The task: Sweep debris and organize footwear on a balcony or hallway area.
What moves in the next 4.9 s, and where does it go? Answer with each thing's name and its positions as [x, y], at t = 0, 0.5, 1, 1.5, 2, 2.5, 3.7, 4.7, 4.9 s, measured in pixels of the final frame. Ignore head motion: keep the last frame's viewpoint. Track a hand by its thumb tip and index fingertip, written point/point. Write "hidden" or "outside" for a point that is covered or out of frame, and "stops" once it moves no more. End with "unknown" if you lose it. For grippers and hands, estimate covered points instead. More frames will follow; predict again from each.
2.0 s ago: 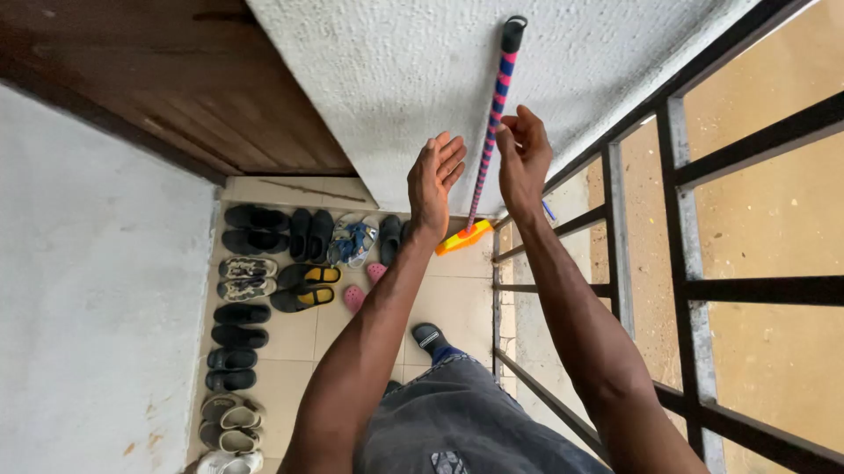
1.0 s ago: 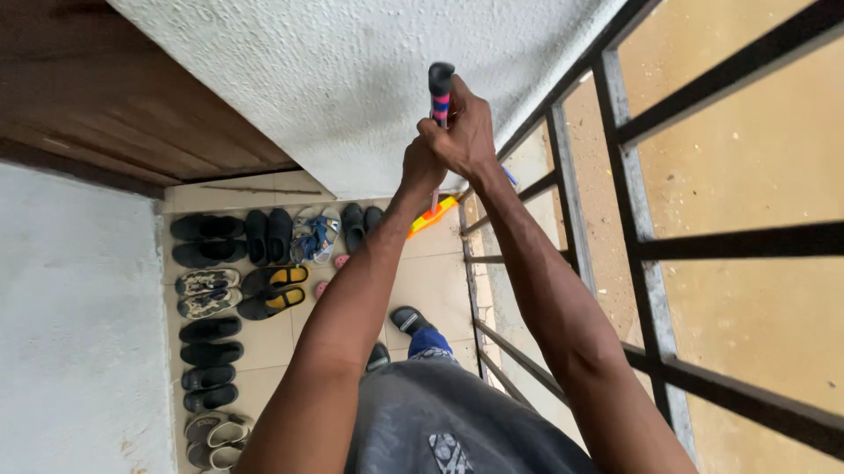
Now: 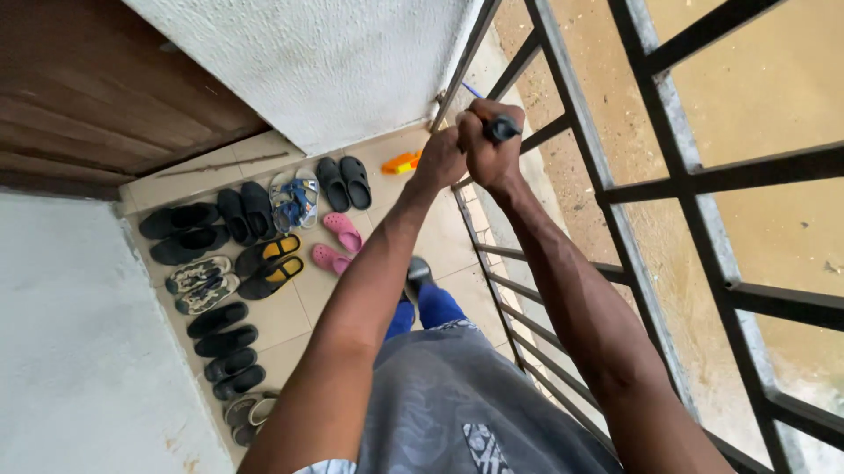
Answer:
broom with striped handle and orange head: [448, 147] [456, 148] [464, 122] [485, 140] [459, 174] [434, 160] [441, 266] [434, 255] [443, 236]
left hand: [476, 141]/[468, 145] [481, 147]/[471, 152] [495, 118]/[487, 118] [512, 136]/[497, 143] [491, 161]/[479, 166] [464, 153]/[455, 151] [465, 216]/[465, 217] [465, 208]/[465, 211] [474, 188]/[472, 192]
right hand: [469, 113]/[472, 138] [488, 117]/[492, 138] [509, 95]/[504, 118] [538, 77]/[536, 107] [502, 102]/[501, 129] [456, 124]/[462, 144] [486, 225]/[500, 245] [501, 257]/[523, 277] [499, 234]/[526, 254]

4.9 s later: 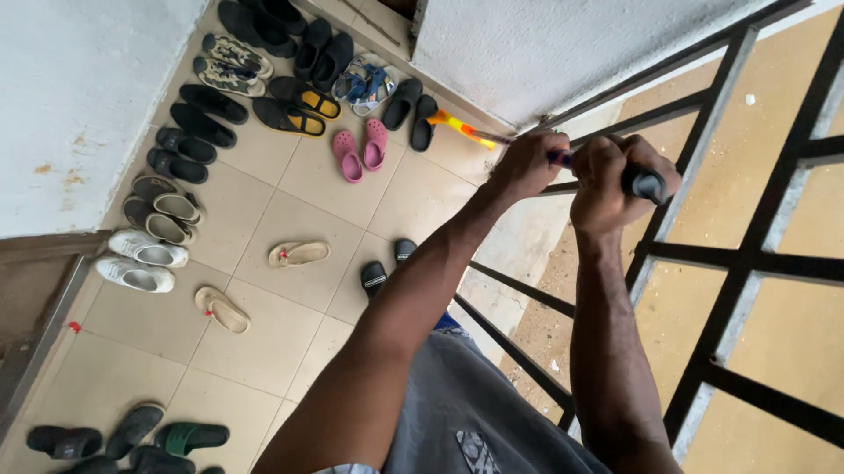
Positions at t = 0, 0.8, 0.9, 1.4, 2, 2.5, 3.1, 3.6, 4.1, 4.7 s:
broom with striped handle and orange head: [521, 147] [477, 193] [471, 197] [453, 185] [462, 173] [427, 213] [338, 167] [425, 176] [386, 144] [354, 181]
left hand: [562, 151]/[556, 153] [513, 190]/[510, 191] [513, 193]/[510, 191] [498, 174]/[493, 176] [511, 174]/[512, 176] [486, 207]/[484, 213] [400, 154]/[402, 154] [486, 168]/[482, 168] [459, 145]/[460, 143] [418, 162]/[412, 163]
right hand: [612, 141]/[610, 181] [558, 140]/[562, 162] [571, 146]/[563, 165] [537, 149]/[532, 172] [561, 154]/[571, 179] [566, 168]/[571, 196] [421, 153]/[450, 183] [488, 155]/[501, 194] [473, 112]/[475, 121] [400, 119]/[410, 143]

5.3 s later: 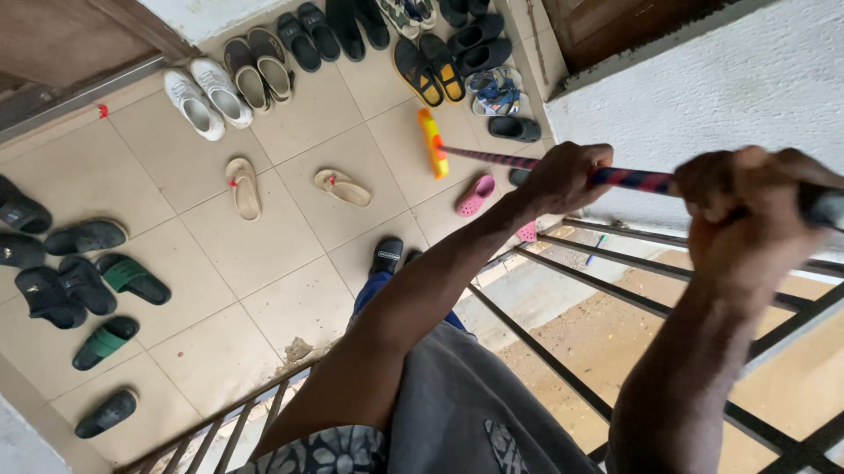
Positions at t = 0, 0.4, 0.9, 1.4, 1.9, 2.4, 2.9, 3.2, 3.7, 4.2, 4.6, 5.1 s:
broom with striped handle and orange head: [527, 163] [482, 162] [488, 127] [480, 97] outside [467, 3] outside outside outside outside [358, 66] [331, 60]
left hand: [611, 184]/[595, 175] [536, 167]/[523, 159] [561, 138]/[546, 129] [526, 83]/[515, 81] outside outside outside outside outside outside [364, 1]/[350, 12] outside
right hand: [754, 158]/[746, 212] [602, 125]/[610, 158] [688, 91]/[686, 121] outside/[614, 11] outside outside outside outside outside outside outside outside

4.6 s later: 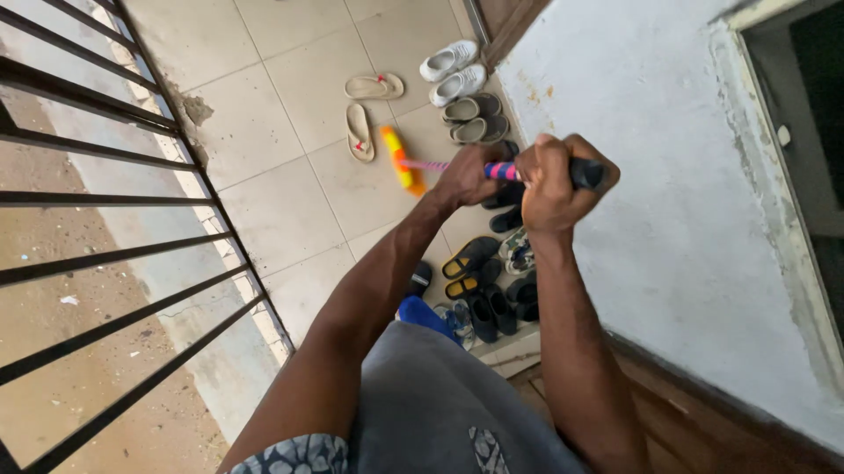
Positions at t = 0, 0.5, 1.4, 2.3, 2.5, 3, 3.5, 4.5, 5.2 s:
broom with striped handle and orange head: [455, 167] [458, 141] [428, 86] [369, 99] [349, 100] [314, 148] [276, 204] [241, 269] [233, 334]
left hand: [508, 184]/[501, 173] [519, 151]/[516, 145] [490, 102]/[485, 96] [448, 79]/[439, 76] [404, 89]/[395, 89] [335, 127]/[327, 120] [305, 170]/[295, 169] [264, 197]/[261, 204] [236, 252]/[245, 263]
right hand: [545, 136]/[557, 180] [550, 88]/[549, 128] [478, 35]/[492, 80] outside [360, 6]/[396, 32] [299, 100]/[326, 110] [281, 154]/[308, 160] [155, 226]/[161, 210] [76, 217]/[137, 214]

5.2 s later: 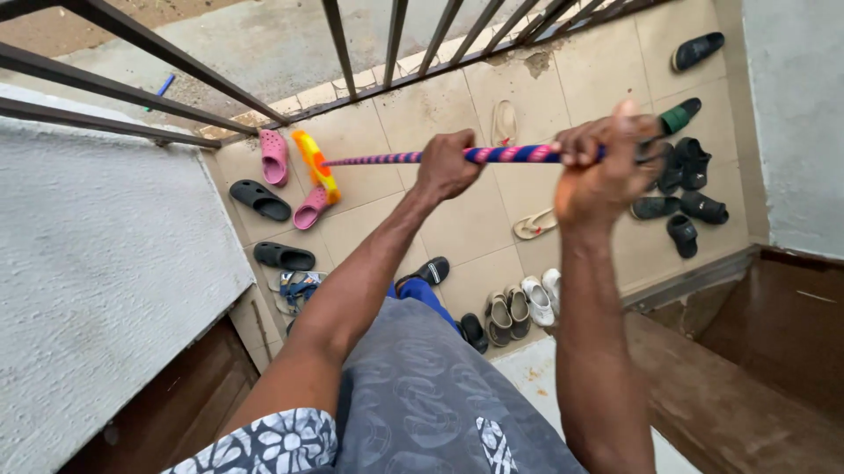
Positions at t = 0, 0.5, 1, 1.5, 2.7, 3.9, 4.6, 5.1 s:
broom with striped handle and orange head: [422, 157] [455, 141] [469, 136] [382, 157] [255, 110] [277, 171] [344, 159] [441, 163]
left hand: [485, 154]/[470, 157] [500, 153]/[493, 153] [531, 147]/[521, 148] [434, 152]/[424, 156] [310, 71]/[305, 86] [326, 147]/[317, 148] [406, 149]/[393, 150] [499, 173]/[487, 175]
right hand: [633, 110]/[611, 148] [629, 124]/[607, 147] [719, 109]/[681, 144] [539, 92]/[534, 123] outside/[343, 36] [314, 121]/[333, 160] [470, 104]/[469, 123] [626, 158]/[617, 180]

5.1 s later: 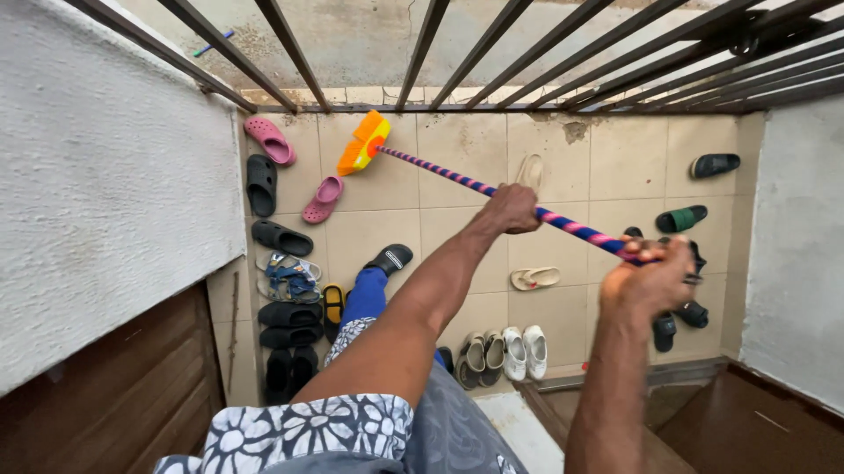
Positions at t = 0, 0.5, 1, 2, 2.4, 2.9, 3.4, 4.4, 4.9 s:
broom with striped handle and orange head: [488, 191] [471, 181] [585, 186] [726, 176] [674, 202] [720, 189] [657, 213] [747, 192] [790, 173]
left hand: [535, 217]/[522, 216] [509, 206]/[496, 207] [613, 226]/[604, 223] [726, 205]/[717, 198] [677, 221]/[667, 218] [721, 220]/[709, 216] [649, 229]/[639, 227] [750, 206]/[734, 202] [740, 185]/[731, 181]
right hand: [677, 237]/[663, 255] [639, 221]/[625, 232] [790, 265]/[758, 285] outside outside outside outside outside outside

